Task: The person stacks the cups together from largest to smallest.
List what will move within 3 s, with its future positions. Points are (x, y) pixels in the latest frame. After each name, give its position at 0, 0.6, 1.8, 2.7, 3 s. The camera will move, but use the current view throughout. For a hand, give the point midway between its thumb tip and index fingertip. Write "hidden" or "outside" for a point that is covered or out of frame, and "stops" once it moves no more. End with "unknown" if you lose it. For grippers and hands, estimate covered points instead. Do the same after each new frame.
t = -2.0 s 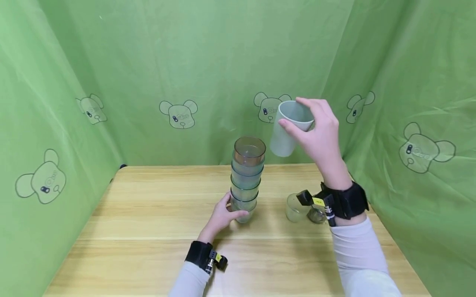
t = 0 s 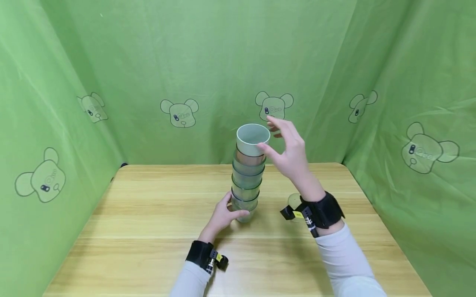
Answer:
transparent light green cup: (296, 205) (296, 205) (296, 207) (297, 165) (299, 143)
right hand: (274, 130) (303, 160) (300, 200) (302, 158) (302, 131)

